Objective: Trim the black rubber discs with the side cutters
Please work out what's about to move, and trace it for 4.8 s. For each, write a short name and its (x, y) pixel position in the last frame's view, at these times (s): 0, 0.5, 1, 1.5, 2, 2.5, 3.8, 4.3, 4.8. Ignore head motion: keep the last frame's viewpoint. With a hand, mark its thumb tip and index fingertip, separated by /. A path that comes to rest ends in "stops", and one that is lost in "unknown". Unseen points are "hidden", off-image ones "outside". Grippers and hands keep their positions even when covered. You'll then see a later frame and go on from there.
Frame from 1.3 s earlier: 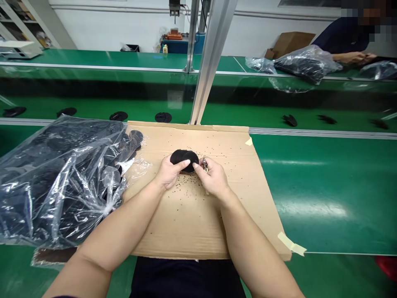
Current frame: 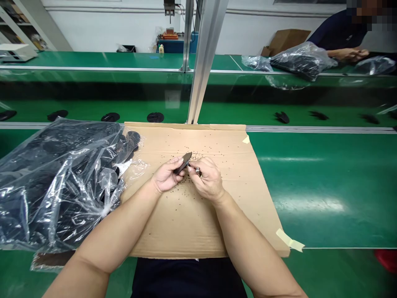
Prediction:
side cutters with cream handles: (198, 171) (197, 167) (190, 163) (188, 162) (195, 160) (187, 173) (188, 175) (197, 164) (203, 166)
black rubber disc: (183, 163) (179, 158) (176, 156) (177, 156) (178, 154) (176, 156) (179, 168) (176, 163) (183, 166)
left hand: (185, 161)/(187, 159) (180, 157)/(183, 153) (177, 153)/(175, 150) (178, 154)/(175, 149) (178, 152)/(175, 150) (176, 150)/(173, 147) (181, 160)/(182, 156) (177, 156)/(181, 153) (184, 157)/(179, 149)
right hand: (189, 168)/(185, 166) (187, 167)/(195, 155) (187, 165)/(186, 153) (191, 165)/(186, 154) (193, 163)/(190, 153) (183, 173)/(178, 168) (191, 179)/(185, 176) (188, 168)/(187, 165) (192, 165)/(191, 162)

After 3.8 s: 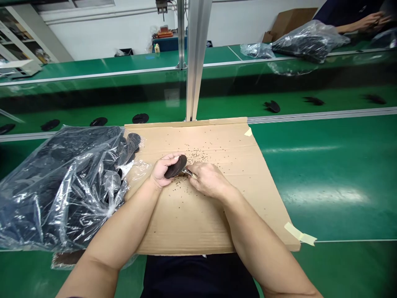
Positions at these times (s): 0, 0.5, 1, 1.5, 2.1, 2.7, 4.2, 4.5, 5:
side cutters with cream handles: (189, 173) (197, 161) (203, 163) (210, 130) (172, 109) (225, 113) (208, 158) (197, 164) (191, 158)
black rubber disc: (176, 166) (177, 161) (173, 165) (139, 125) (121, 105) (140, 112) stops
black rubber disc: (272, 106) (272, 106) (272, 106) (272, 106) (272, 106) (248, 102) (148, 156) (148, 152) (157, 148)
left hand: (181, 158)/(182, 154) (177, 154)/(181, 151) (183, 155)/(179, 148) (180, 152)/(178, 147) (183, 152)/(182, 149) (184, 153)/(183, 151) (175, 149)/(172, 147) (178, 151)/(174, 145) (178, 152)/(174, 144)
right hand: (192, 176)/(186, 174) (188, 165)/(187, 163) (191, 162)/(191, 159) (199, 131)/(199, 130) (174, 111)/(174, 112) (227, 116)/(227, 115) (200, 152)/(201, 147) (189, 165)/(191, 151) (188, 162)/(187, 152)

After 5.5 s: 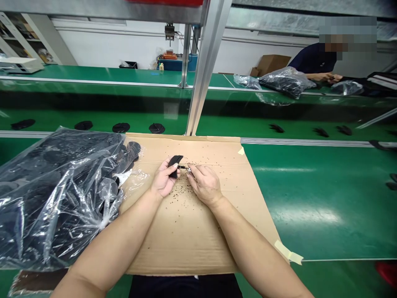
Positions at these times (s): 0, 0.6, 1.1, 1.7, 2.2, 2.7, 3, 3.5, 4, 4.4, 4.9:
side cutters with cream handles: (190, 171) (190, 171) (190, 171) (190, 169) (190, 170) (196, 170) (196, 169) (188, 178) (184, 180) stops
black rubber disc: (175, 166) (174, 166) (174, 165) (174, 165) (175, 166) (174, 165) (176, 163) (175, 170) (178, 173) stops
left hand: (179, 165)/(175, 158) (179, 165)/(174, 158) (179, 164)/(173, 157) (179, 164)/(174, 157) (180, 165)/(175, 159) (180, 165)/(173, 157) (178, 162)/(173, 157) (178, 162)/(178, 162) (183, 165)/(181, 164) stops
right hand: (188, 174)/(187, 164) (191, 172)/(188, 165) (190, 173)/(188, 165) (190, 172)/(188, 165) (191, 173)/(188, 165) (195, 171)/(191, 163) (194, 171)/(191, 163) (187, 180)/(182, 173) (186, 183)/(181, 177) stops

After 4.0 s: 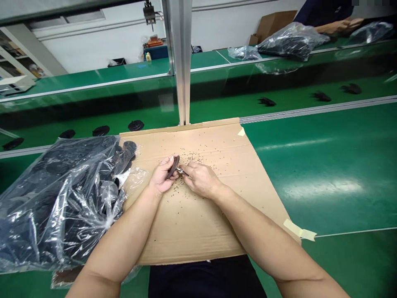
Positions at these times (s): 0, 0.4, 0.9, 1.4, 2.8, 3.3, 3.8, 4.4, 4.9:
side cutters with cream handles: (182, 172) (182, 172) (182, 173) (194, 165) (144, 155) (199, 160) (200, 168) (196, 170) (191, 172)
black rubber disc: (173, 166) (173, 166) (174, 168) (171, 165) (132, 161) (179, 160) (180, 164) stops
left hand: (178, 157)/(177, 156) (178, 157)/(177, 156) (178, 157)/(176, 157) (174, 157)/(175, 156) (166, 151)/(167, 150) (180, 162)/(179, 154) (181, 164)/(182, 156) (179, 161)/(178, 156) (178, 162)/(182, 160)
right hand: (184, 175)/(179, 170) (184, 175)/(180, 170) (185, 175)/(181, 171) (187, 168)/(181, 167) (131, 158)/(136, 158) (187, 158)/(191, 157) (185, 162)/(187, 164) (185, 165)/(184, 163) (184, 168)/(178, 166)

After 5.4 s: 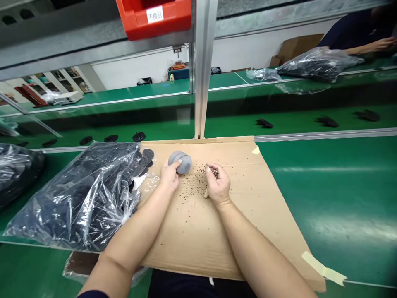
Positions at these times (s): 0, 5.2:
side cutters with cream handles: (212, 178) (180, 219)
black rubber disc: (180, 162) (154, 155)
left hand: (182, 158)/(177, 151) (125, 216)/(127, 209)

